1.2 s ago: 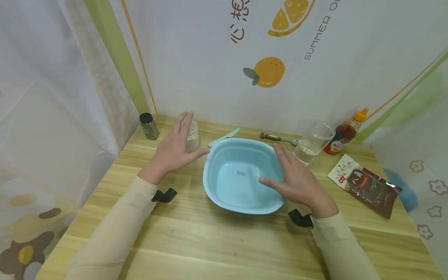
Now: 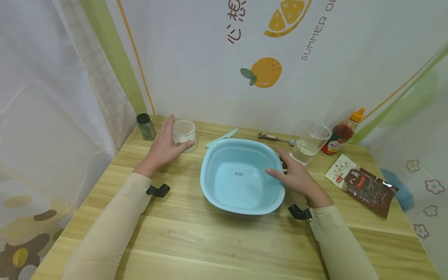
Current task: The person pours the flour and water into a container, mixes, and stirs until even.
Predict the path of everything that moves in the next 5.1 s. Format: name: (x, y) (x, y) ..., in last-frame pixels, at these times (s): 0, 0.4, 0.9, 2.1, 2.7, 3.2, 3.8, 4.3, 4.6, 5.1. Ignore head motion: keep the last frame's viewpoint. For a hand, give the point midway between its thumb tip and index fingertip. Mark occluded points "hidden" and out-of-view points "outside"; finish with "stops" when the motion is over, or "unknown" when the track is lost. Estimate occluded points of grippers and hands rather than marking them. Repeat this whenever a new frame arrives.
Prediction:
clear plastic jar of flour: (185, 135) (185, 135) (186, 136) (189, 130) (199, 127) (213, 132) (225, 140) (230, 144) (233, 144) (235, 142)
left hand: (182, 127) (180, 128) (181, 129) (189, 129) (198, 126) (210, 131) (221, 138) (227, 143) (229, 144) (233, 144)

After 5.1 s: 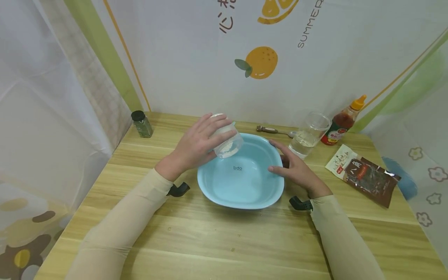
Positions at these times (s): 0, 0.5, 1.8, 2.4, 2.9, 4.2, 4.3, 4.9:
left hand: (228, 138) (227, 138) (233, 141) (236, 143) stops

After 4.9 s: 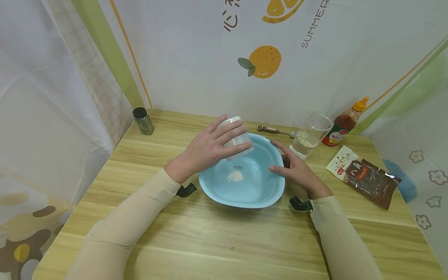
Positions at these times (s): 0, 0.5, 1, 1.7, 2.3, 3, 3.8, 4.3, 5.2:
clear plastic jar of flour: (236, 138) (236, 137) (236, 138) (236, 138) (237, 138) (232, 137) (220, 133) (207, 121) (193, 124)

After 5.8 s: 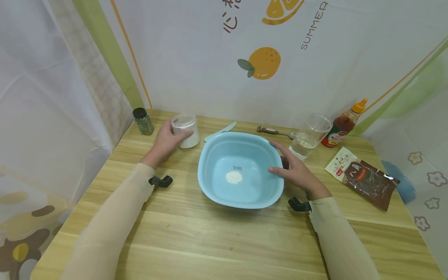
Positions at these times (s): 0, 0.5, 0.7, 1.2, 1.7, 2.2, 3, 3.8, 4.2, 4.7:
left hand: (184, 124) (180, 129) (179, 130) (172, 121) (181, 117) (205, 139) (210, 154) stops
right hand: (269, 155) (269, 155) (270, 154) (269, 155) (269, 154) (270, 154) (294, 142) (337, 131) (329, 131) (312, 134)

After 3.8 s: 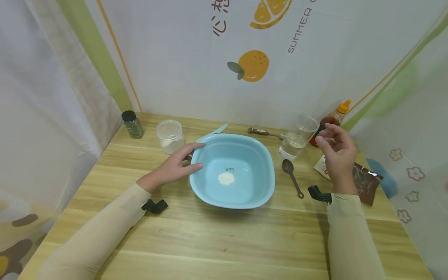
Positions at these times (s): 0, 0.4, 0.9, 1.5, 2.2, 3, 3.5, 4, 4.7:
clear plastic water cup: (298, 138) (298, 138) (296, 138) (296, 137) (297, 137) (293, 135) (283, 137) (277, 140) (273, 142)
right hand: (324, 131) (317, 131) (301, 134) (297, 135) (296, 136) (291, 134) (283, 138) (280, 141) (280, 142)

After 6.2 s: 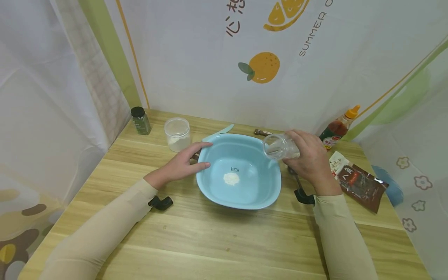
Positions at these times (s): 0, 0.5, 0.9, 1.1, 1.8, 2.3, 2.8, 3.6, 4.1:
clear plastic water cup: (281, 147) (281, 147) (280, 147) (280, 147) (280, 147) (280, 148) (281, 146) (297, 138) (305, 138)

